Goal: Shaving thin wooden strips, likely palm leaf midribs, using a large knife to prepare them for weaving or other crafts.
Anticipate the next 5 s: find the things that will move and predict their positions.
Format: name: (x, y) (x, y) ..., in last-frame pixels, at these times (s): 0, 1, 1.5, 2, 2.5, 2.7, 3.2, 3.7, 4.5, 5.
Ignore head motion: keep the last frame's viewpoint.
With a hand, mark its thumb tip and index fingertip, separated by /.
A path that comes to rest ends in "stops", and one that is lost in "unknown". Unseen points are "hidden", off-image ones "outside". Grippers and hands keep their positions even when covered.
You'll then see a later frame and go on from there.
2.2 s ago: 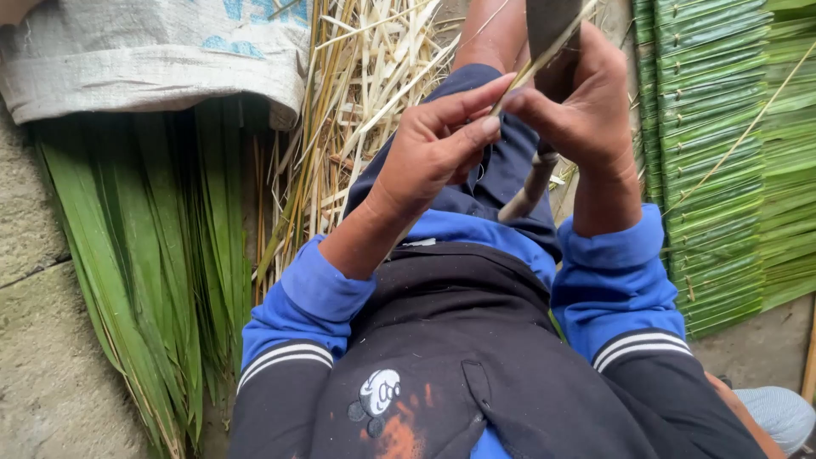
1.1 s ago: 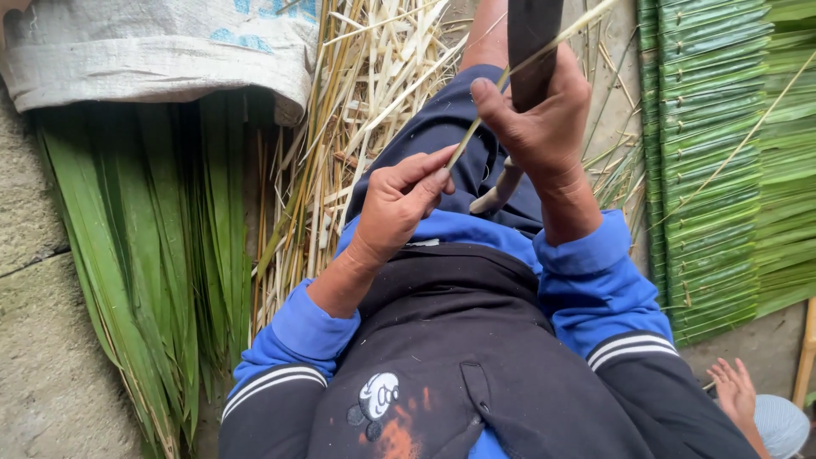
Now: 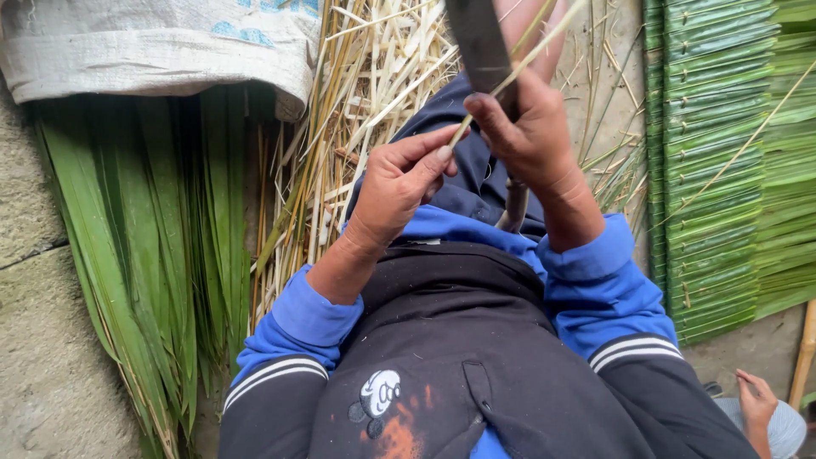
large knife with wooden handle: (491, 70) (522, 76) (492, 73) (451, 73) (393, 94) (368, 110) (419, 85) (430, 86) (410, 85) (402, 93)
thin palm midrib strip: (469, 120) (466, 133) (454, 130) (426, 135) (398, 117) (391, 137) (398, 137) (402, 143) (394, 134) (396, 127)
left hand: (445, 156)/(460, 130) (443, 178)/(457, 146) (431, 173)/(443, 143) (410, 170)/(418, 145) (385, 155)/(390, 134) (383, 152)/(389, 138) (382, 187)/(392, 168) (393, 181)/(403, 157) (386, 171)/(394, 149) (388, 152)/(396, 127)
right hand: (467, 100)/(479, 97) (473, 92)/(502, 70) (454, 94)/(473, 76) (424, 113)/(460, 100) (388, 128)/(405, 117) (383, 110)/(400, 151) (421, 62)/(443, 123) (400, 119)/(423, 89) (397, 101)/(418, 115) (398, 120)/(417, 120)

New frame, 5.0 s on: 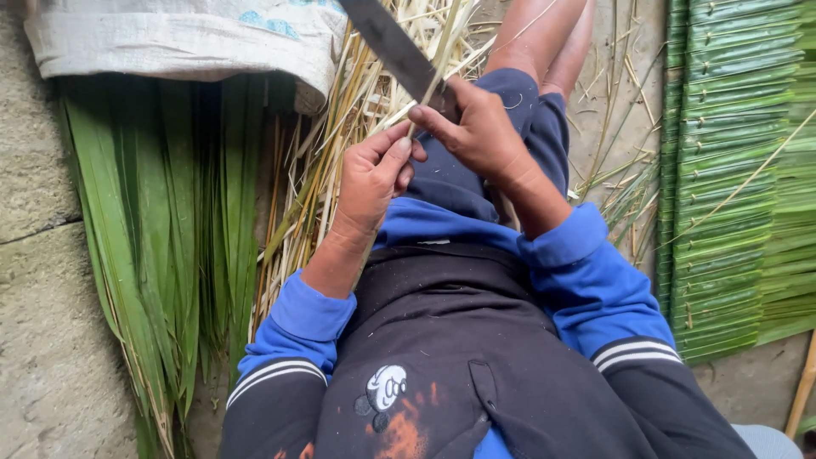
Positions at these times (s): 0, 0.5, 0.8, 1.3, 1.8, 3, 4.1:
large knife with wooden handle: (425, 87) (454, 61) (453, 67) (438, 74) (439, 81) (419, 95) (395, 108)
thin palm midrib strip: (416, 121) (416, 136) (417, 135) (416, 137) (413, 142) (410, 134) (408, 134)
left hand: (406, 145)/(415, 121) (394, 188)/(409, 165) (398, 187)/(412, 171) (400, 184)/(413, 165) (399, 177)/(412, 161) (398, 164)/(411, 149) (398, 151)/(409, 135)
right hand: (419, 113)/(437, 115) (447, 72)/(458, 93) (449, 71)/(463, 102) (424, 96)/(443, 109) (412, 128)/(440, 94) (394, 137)/(443, 121) (398, 132)/(430, 147)

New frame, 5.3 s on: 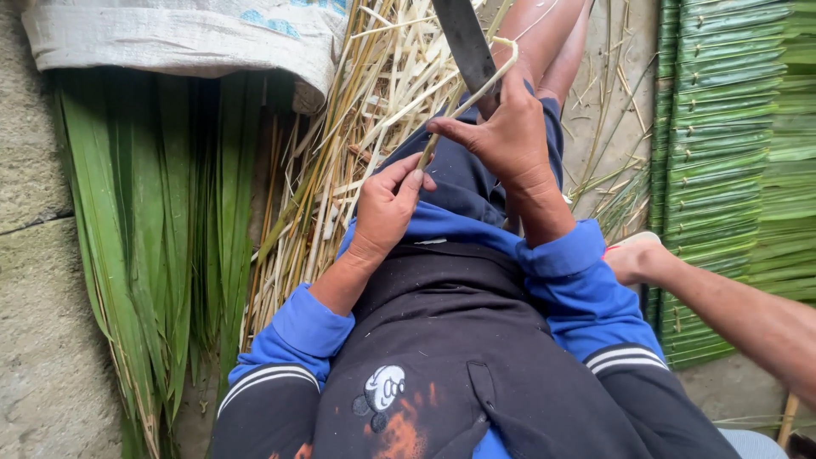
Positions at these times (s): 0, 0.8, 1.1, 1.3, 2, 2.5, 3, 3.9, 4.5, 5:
large knife with wooden handle: (481, 79) (466, 78) (447, 80) (457, 83) (447, 81) (430, 85) (423, 96) (534, 52) (505, 66) (514, 26)
thin palm midrib strip: (432, 143) (437, 148) (431, 146) (433, 144) (424, 142) (422, 135) (408, 124) (371, 110) (310, 103) (320, 133)
left hand: (420, 175)/(431, 155) (423, 185)/(434, 162) (418, 180)/(428, 159) (421, 175)/(433, 158) (414, 167)/(427, 150) (408, 165)/(421, 147) (399, 145)/(411, 133) (369, 143)/(377, 128) (311, 143)/(323, 131) (317, 194)/(325, 182)
right hand: (428, 126)/(485, 85) (449, 109)/(466, 100) (438, 108)/(453, 91) (439, 116)/(457, 96) (426, 131)/(464, 117) (431, 104)/(447, 119) (433, 110)/(452, 140) (518, 71)/(524, 78) (482, 110)/(515, 65) (532, 53)/(538, 55)

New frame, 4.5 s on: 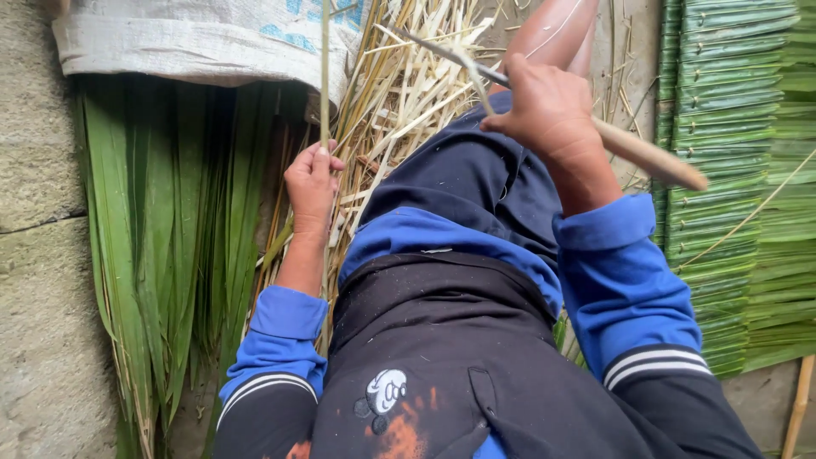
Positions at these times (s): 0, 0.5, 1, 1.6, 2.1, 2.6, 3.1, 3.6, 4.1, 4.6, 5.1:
large knife with wooden handle: (507, 83) (517, 48) (489, 54) (466, 61) (435, 80) (549, 59) (566, 71) (589, 68) (596, 73) stops
thin palm midrib strip: (324, 115) (331, 143) (393, 154) (399, 196) (424, 138) (457, 116) (456, 136) (473, 141) (491, 148) (492, 150) (496, 154)
left hand: (323, 152)/(335, 142) (326, 201)/(335, 190) (320, 315)/(329, 314) (284, 397)/(291, 380) (411, 140)/(429, 128) (425, 164)/(428, 146) (426, 187)/(429, 171) (433, 197)/(447, 182) (440, 206)/(453, 195) (437, 212)/(451, 199) (441, 213)/(459, 204)
right hand: (486, 124)/(517, 82) (534, 72)/(539, 75) (488, 16)/(475, 61) (470, 49)/(463, 69) (451, 75)/(441, 107) (547, 57)/(539, 72) (546, 74)/(550, 75) (548, 76)/(566, 63) (550, 80)/(573, 60) (548, 79)/(568, 72) (559, 82)/(574, 84)

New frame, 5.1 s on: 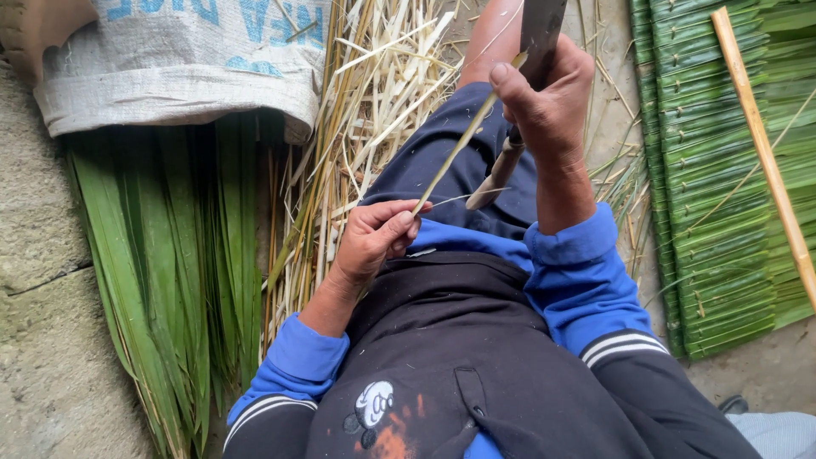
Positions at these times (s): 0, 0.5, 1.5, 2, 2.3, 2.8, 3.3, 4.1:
large knife with wooden handle: (537, 57) (546, 61) (541, 71) (509, 69) (551, 75) (446, 108) stops
thin palm midrib strip: (453, 153) (457, 144) (462, 150) (470, 109) (466, 97) (478, 92) (475, 85) (465, 79)
left hand: (410, 218)/(428, 206) (408, 213)/(417, 196) (413, 214)/(414, 198) (455, 129)/(469, 117) (459, 125)/(460, 109) (464, 126)/(463, 126) (459, 125)/(460, 126) (447, 124)/(449, 117)
right hand: (499, 73)/(516, 71) (507, 66)/(527, 73) (528, 82)/(527, 81) (496, 81)/(494, 83) (511, 97)/(541, 94) (484, 110)/(495, 113) (478, 86)/(494, 99) (470, 80)/(485, 89)

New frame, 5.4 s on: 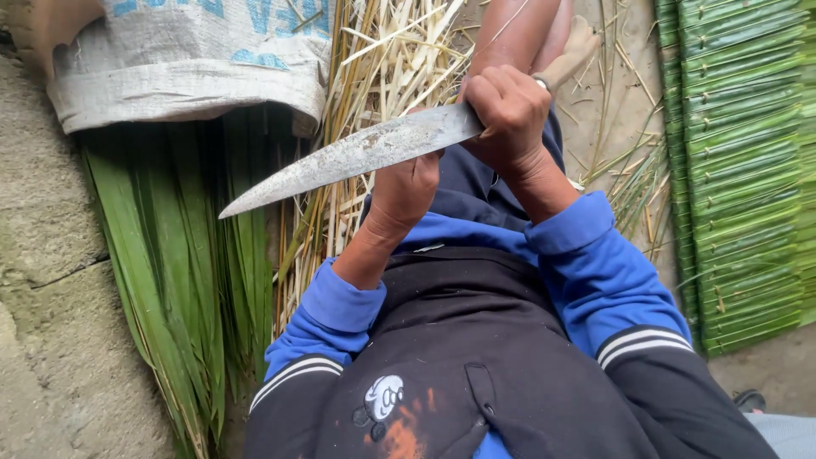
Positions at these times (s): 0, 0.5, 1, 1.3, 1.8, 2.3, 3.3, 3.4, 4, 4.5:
large knife with wooden handle: (427, 130) (423, 138) (422, 144) (429, 131) (584, 66) (532, 91) (512, 96) (511, 96) (511, 96) (498, 94)
thin palm midrib strip: hidden (448, 102) (442, 108) (437, 119) (428, 138) (444, 147) (476, 139) (476, 138) (478, 156) (470, 145)
left hand: (430, 129)/(432, 143) (437, 134)/(442, 131) (436, 140)/(446, 131) (434, 150)/(440, 133) (419, 148)/(446, 124) (435, 172)/(441, 142) (456, 178)/(467, 152) (454, 178)/(465, 152) (458, 186)/(469, 163) (460, 170)/(464, 143)
right hand: (448, 93)/(473, 107) (435, 98)/(475, 110) (444, 102)/(470, 109) (454, 91)/(475, 97) (565, 80)/(574, 82) (492, 130)/(506, 99) (458, 145)/(497, 132) (457, 145)/(496, 129) (466, 151)/(500, 142) (446, 157)/(503, 133)

